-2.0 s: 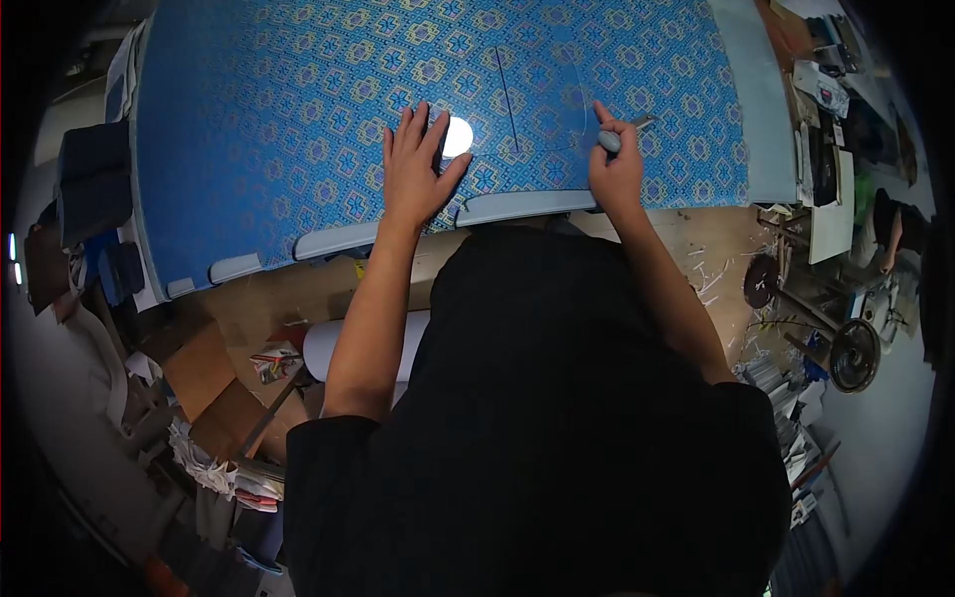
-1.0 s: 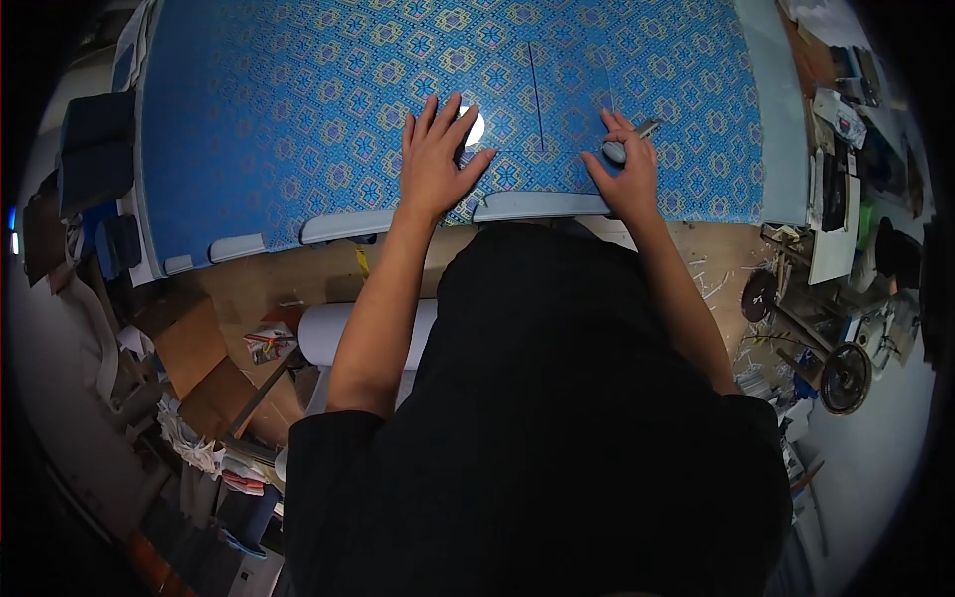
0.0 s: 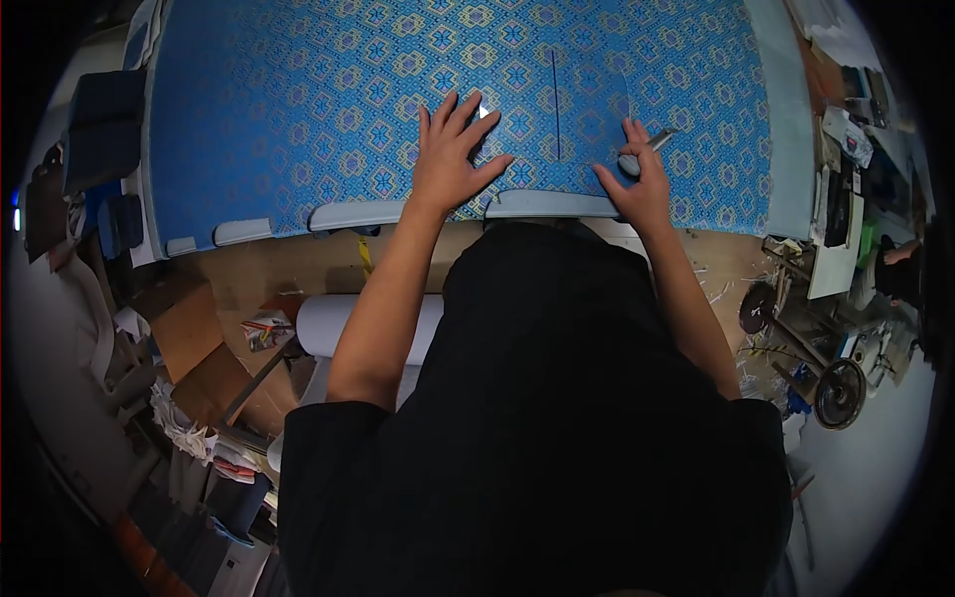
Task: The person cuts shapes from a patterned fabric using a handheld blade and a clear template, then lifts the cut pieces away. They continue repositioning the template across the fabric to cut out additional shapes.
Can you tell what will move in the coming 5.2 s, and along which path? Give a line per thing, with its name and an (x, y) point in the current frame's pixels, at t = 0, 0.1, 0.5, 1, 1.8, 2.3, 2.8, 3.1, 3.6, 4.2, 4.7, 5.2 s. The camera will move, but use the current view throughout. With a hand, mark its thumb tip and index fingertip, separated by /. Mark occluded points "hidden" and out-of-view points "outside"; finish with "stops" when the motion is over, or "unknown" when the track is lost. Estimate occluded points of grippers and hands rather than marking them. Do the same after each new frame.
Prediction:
grey-handled cutting knife: (645, 151) (642, 150) (639, 150) (636, 150) (636, 149) (636, 148) (636, 147) (636, 148) (647, 150) (660, 154) (657, 171) (635, 172)

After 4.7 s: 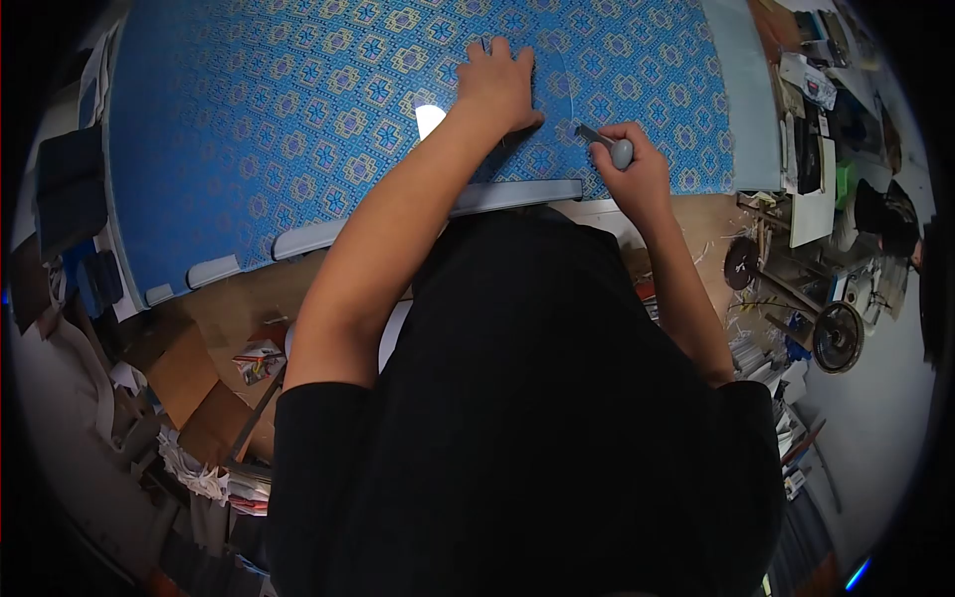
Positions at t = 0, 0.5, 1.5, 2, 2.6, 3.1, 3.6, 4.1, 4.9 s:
grey-handled cutting knife: (606, 145) (584, 149) (584, 152) (593, 135) (590, 133) (595, 133) (569, 50) (560, 46) (559, 40)
right hand: (594, 144)/(603, 133) (576, 152)/(583, 141) (574, 149)/(581, 141) (589, 142)/(588, 127) (587, 140)/(586, 126) (591, 137)/(583, 125) (555, 47)/(571, 40) (545, 45)/(564, 41) (546, 39)/(566, 34)

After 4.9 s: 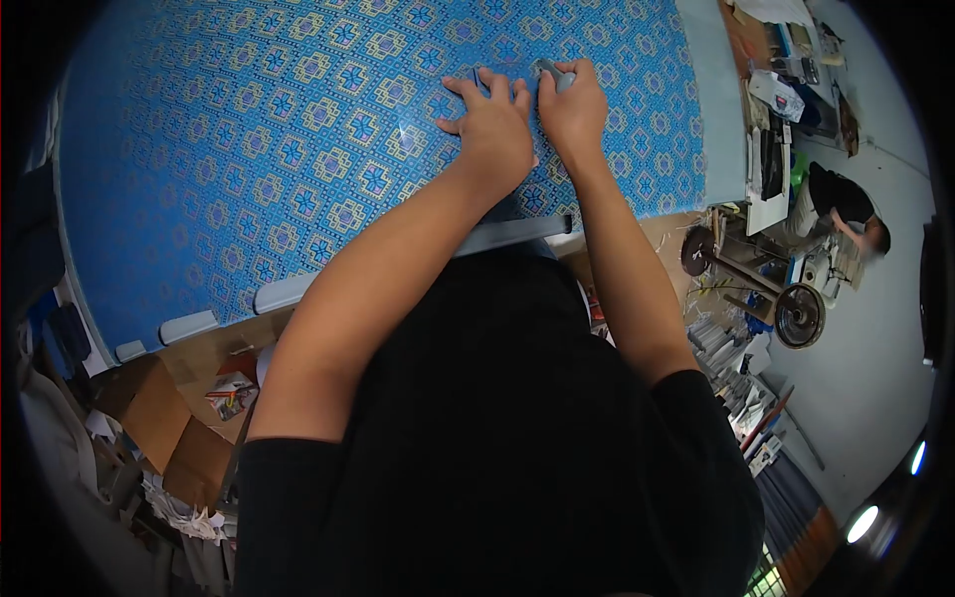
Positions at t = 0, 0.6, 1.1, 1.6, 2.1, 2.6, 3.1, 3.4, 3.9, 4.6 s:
grey-handled cutting knife: (555, 75) (572, 53) (565, 58) (554, 62) (570, 54) (609, 152) (586, 188) (584, 191) (584, 180) (588, 166)
right hand: (543, 73)/(562, 68) (567, 61)/(561, 49) (564, 63)/(556, 59) (555, 66)/(551, 60) (569, 71)/(556, 61) (598, 153)/(603, 144) (579, 185)/(589, 181) (573, 187)/(585, 184) (570, 176)/(586, 173) (573, 161)/(590, 160)

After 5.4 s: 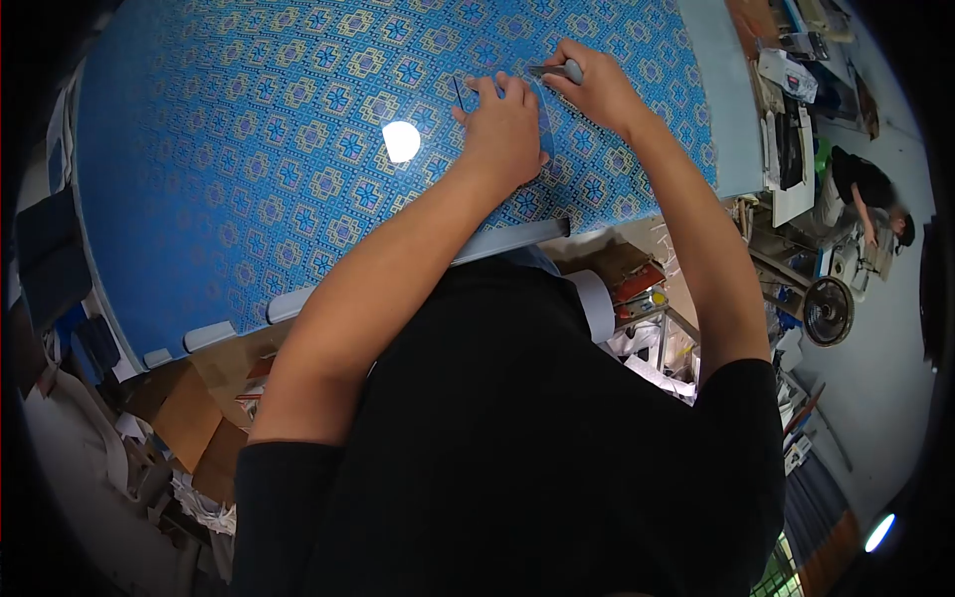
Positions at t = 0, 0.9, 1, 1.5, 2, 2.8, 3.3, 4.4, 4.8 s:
grey-handled cutting knife: (558, 70) (552, 52) (545, 50) (535, 52) (501, 49) (383, 83) (366, 74) (390, 194) (391, 205)
left hand: (535, 154)/(523, 85) (500, 133)/(474, 83) (497, 132)/(461, 82) (492, 135)/(449, 86) (493, 133)/(443, 87) (494, 134)/(429, 98) (493, 132)/(427, 107) stops
right hand: (546, 77)/(552, 63) (545, 63)/(537, 48) (539, 62)/(532, 48) (529, 63)/(523, 49) (493, 61)/(489, 49) (382, 100)/(375, 89) (374, 73)/(367, 70) (397, 195)/(389, 198) (402, 207)/(395, 211)

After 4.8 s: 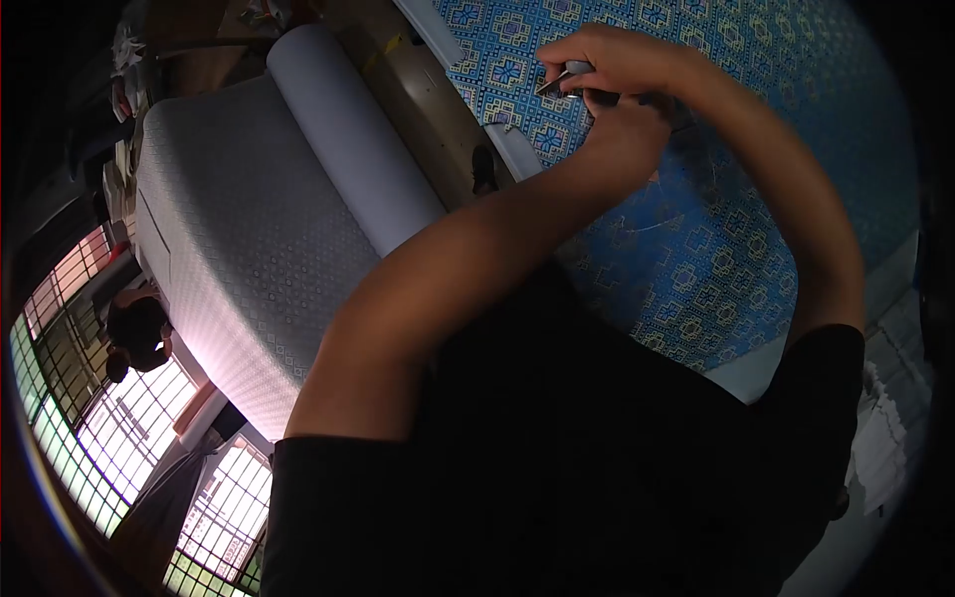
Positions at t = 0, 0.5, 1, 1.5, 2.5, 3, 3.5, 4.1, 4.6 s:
clear plastic template: (630, 149) (630, 149) (630, 149) (630, 149) (630, 149) (630, 149) (651, 143) (752, 255) (752, 251)
grey-handled cutting knife: (564, 76) (766, 191) (640, 248) (633, 245) (588, 158) (566, 104) (595, 167) (736, 282) (742, 293)
cut piece of blue patterned fabric: hidden hidden hidden hidden hidden hidden (625, 125) (635, 156) (678, 112)
left hand: (643, 170)/(657, 109) (652, 171)/(669, 112) (660, 164)/(674, 111) (656, 172)/(672, 122) (640, 134)/(661, 90) (619, 93)/(639, 54) unknown
right hand: (564, 88)/(559, 80) (752, 186)/(757, 177) (628, 253)/(631, 242) (623, 247)/(629, 238) (579, 157)/(592, 153) (555, 106)/(569, 93) (582, 160)/(590, 142) (725, 270)/(746, 259) (738, 278)/(760, 278)

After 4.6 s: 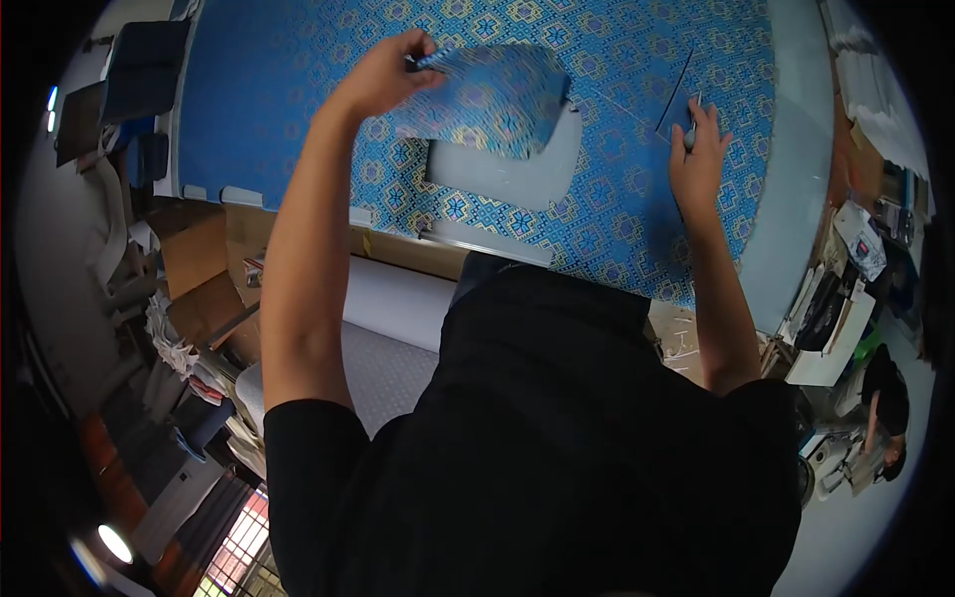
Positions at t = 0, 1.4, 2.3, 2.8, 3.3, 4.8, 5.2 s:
clear plastic template: (675, 93) (347, 126) stops
grey-handled cutting knife: (692, 131) (348, 142) (373, 166) stops
cut piece of blue patterned fabric: (485, 99) (348, 28) stops
left hand: (446, 81)/(432, 62) (287, 124)/(277, 103) (304, 172)/(302, 134) stops
right hand: (676, 126)/(689, 103) (347, 167)/(340, 145) (356, 179)/(367, 167) stops

